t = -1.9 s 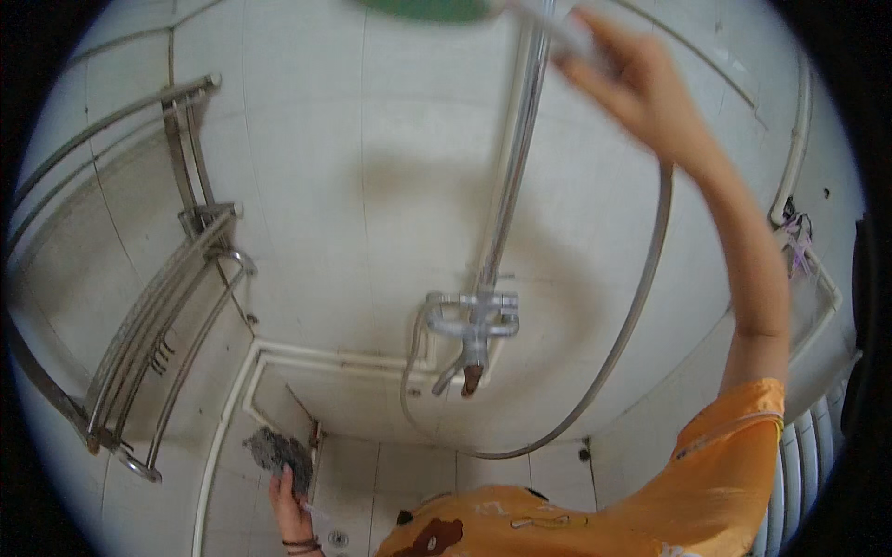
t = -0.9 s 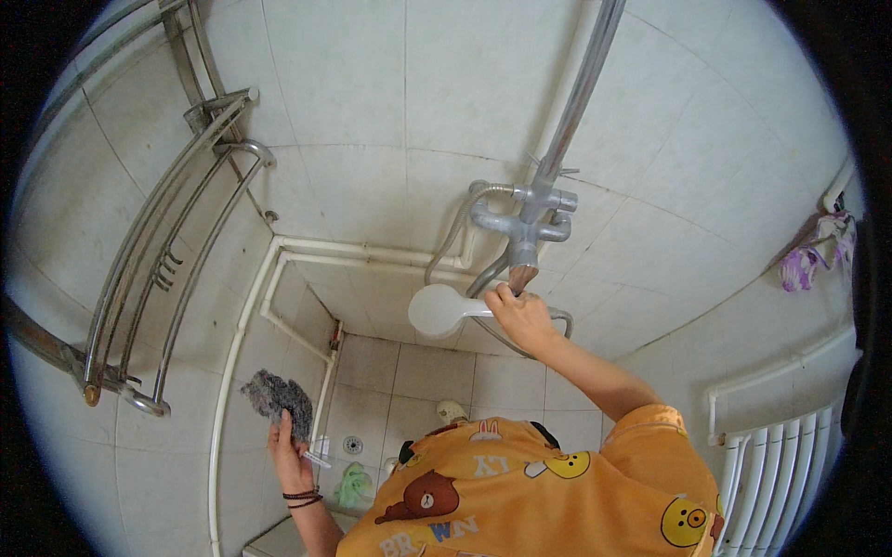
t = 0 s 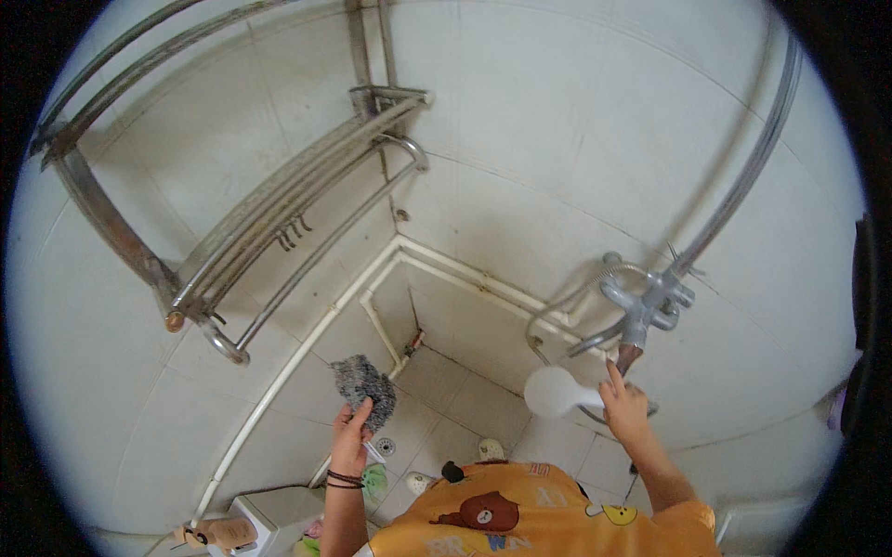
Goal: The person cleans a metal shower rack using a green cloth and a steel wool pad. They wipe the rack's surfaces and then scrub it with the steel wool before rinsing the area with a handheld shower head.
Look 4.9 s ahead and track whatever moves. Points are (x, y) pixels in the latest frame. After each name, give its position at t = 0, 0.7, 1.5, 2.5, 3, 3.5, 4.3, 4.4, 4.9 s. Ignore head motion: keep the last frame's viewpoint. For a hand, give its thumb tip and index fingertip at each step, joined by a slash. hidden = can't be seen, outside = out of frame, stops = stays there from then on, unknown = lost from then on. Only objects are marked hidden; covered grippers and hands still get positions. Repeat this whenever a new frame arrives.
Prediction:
white handheld shower head: (563, 394) (597, 335) (608, 335) (459, 291) (329, 272) (324, 286) (318, 328) (314, 327) (296, 290)
gray steel wool pad: (365, 389) (363, 376) (408, 375) (389, 380) (333, 408) (323, 404) (375, 357) (371, 356) (368, 328)
small white brush: (374, 451) (367, 444) (393, 435) (393, 448) (352, 472) (324, 458) (332, 380) (330, 380) (317, 360)
metal faucet lever: (627, 358) (627, 358) (627, 358) (627, 358) (627, 358) (627, 358) (627, 358) (627, 358) (636, 336)
left hand: (368, 402)/(364, 402) (365, 388)/(363, 391) (409, 388)/(409, 385) (391, 395)/(393, 392) (337, 421)/(340, 419) (325, 422)/(327, 406) (367, 368)/(370, 359) (364, 369)/(366, 359) (364, 354)/(363, 336)
right hand: (609, 398)/(608, 389) (606, 363)/(612, 360) (609, 366)/(616, 362) (456, 316)/(465, 328) (334, 294)/(352, 315) (321, 314)/(331, 331) (527, 329)/(539, 317) (580, 337)/(608, 330) (633, 329)/(622, 337)

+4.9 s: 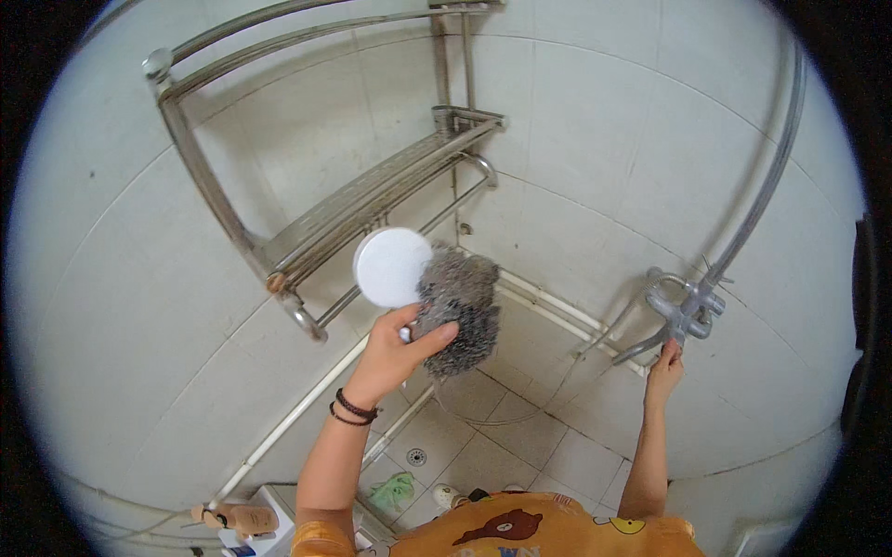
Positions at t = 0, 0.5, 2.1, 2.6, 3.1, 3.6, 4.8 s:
white handheld shower head: (394, 270) (433, 234) (475, 74) (466, 87) outside outside (467, 65)
gray steel wool pad: (457, 309) (504, 281) (400, 374) (390, 399) (390, 414) (394, 420) (415, 432)
small white brush: (406, 336) hidden (394, 454) (394, 471) (394, 482) (399, 487) (414, 493)
metal faucet lever: (673, 347) (676, 343) (664, 364) stops
left hand: (453, 331)/(449, 317) (506, 304)/(495, 292) (399, 390)/(401, 386) (389, 410)/(394, 415) (388, 422)/(391, 432) (392, 428)/(394, 437) (416, 439)/(416, 448)
right hand: (670, 340)/(660, 348) (673, 335)/(665, 338) (435, 153)/(444, 173) (450, 158)/(459, 176) outside/(530, 16) outside/(540, 12) (484, 99)/(499, 115)

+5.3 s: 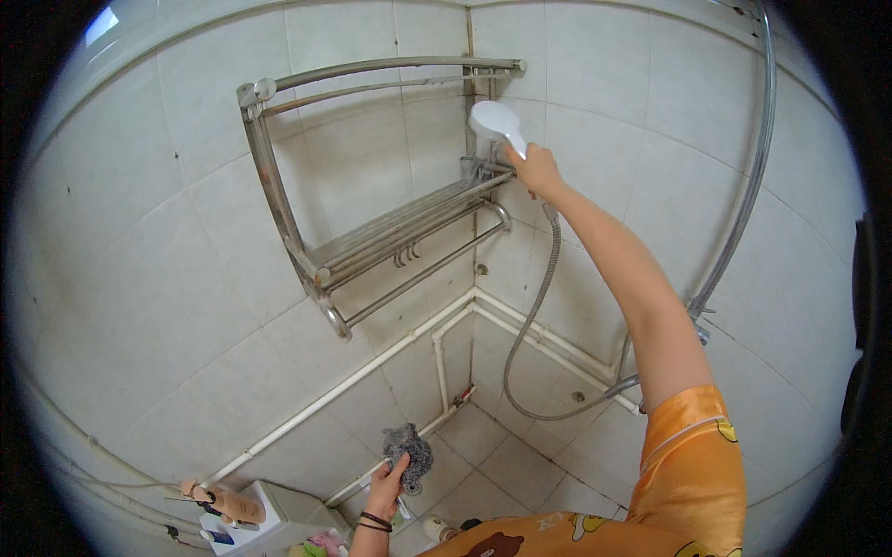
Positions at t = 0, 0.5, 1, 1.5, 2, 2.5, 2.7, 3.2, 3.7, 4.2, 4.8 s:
white handheld shower head: (502, 125) (489, 63) outside (341, 15) (298, 18) (318, 30) (353, 33) (484, 20) (513, 68) (448, 181) (422, 277)
gray steel wool pad: (408, 455) (400, 454) (401, 453) (395, 456) (396, 460) (392, 460) (391, 463) (375, 468) (385, 443) (412, 357) (461, 301)
small white brush: (403, 508) (395, 504) (399, 507) (395, 510) (395, 511) (392, 512) (394, 516) (391, 509) (388, 501) (406, 436) (433, 386)
left hand: (406, 455)/(409, 461) (398, 456)/(398, 466) (399, 456)/(400, 465) (394, 460)/(394, 471) (393, 462)/(391, 477) (390, 463)/(391, 475) (389, 464)/(392, 476) (371, 471)/(378, 482) (381, 452)/(381, 462) (403, 368)/(415, 375) (443, 300)/(457, 318)
right hand: (505, 149)/(521, 165) (502, 90)/(521, 116) (392, 3)/(439, 27) (344, 23)/(394, 39) (308, 25)/(358, 39) (333, 32)/(383, 50) (363, 35)/(411, 53) (489, 28)/(516, 43) (517, 81)/(536, 109) (462, 202)/(481, 230) (449, 304)/(437, 306)

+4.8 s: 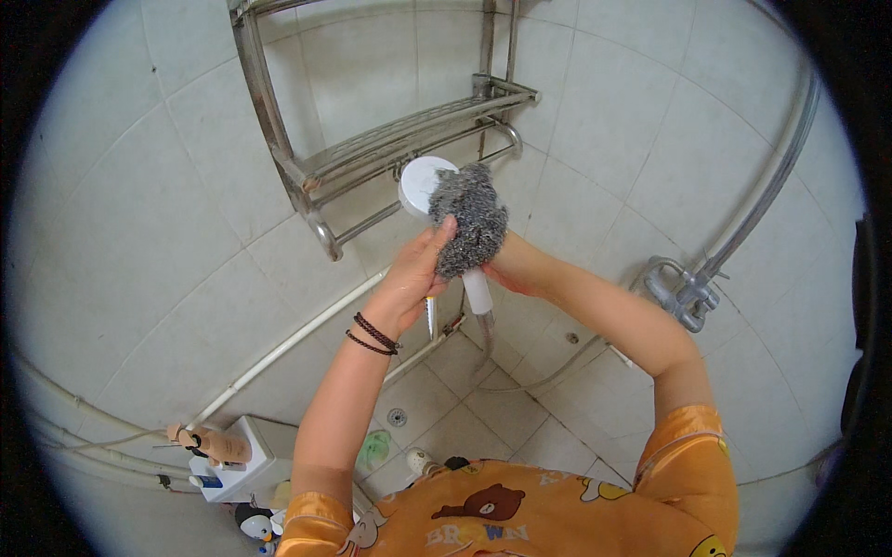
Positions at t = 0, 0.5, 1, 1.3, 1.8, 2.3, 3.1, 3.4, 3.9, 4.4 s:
white handheld shower head: (426, 191) (449, 230) (449, 256) (439, 275) (412, 272) (416, 282) (189, 228) (304, 288) (377, 330) (382, 322)
gray steel wool pad: (470, 220) (485, 258) (484, 325) (483, 343) (459, 306) (506, 283) (466, 320) (407, 327) (396, 345) (405, 330)
small white brush: (432, 315) (427, 339) (420, 374) (414, 372) (405, 369) (340, 362) (197, 334) (281, 377) (345, 395) (349, 383)
left hand: (449, 218)/(463, 240) (462, 257)/(476, 272) (469, 332)/(475, 322) (471, 347)/(469, 344) (447, 311)/(455, 303) (444, 323)/(454, 305) (199, 259)/(216, 251) (313, 329)/(330, 336) (380, 356)/(390, 330) (390, 346)/(390, 313)
right hand: (455, 223)/(441, 224) (472, 271)/(469, 257) (446, 281)/(452, 277) (423, 258)/(442, 249) (477, 271)/(448, 284) (526, 250)/(497, 264) (478, 279)/(457, 301) (426, 285)/(397, 312) (402, 297)/(369, 314) (392, 300)/(386, 295)

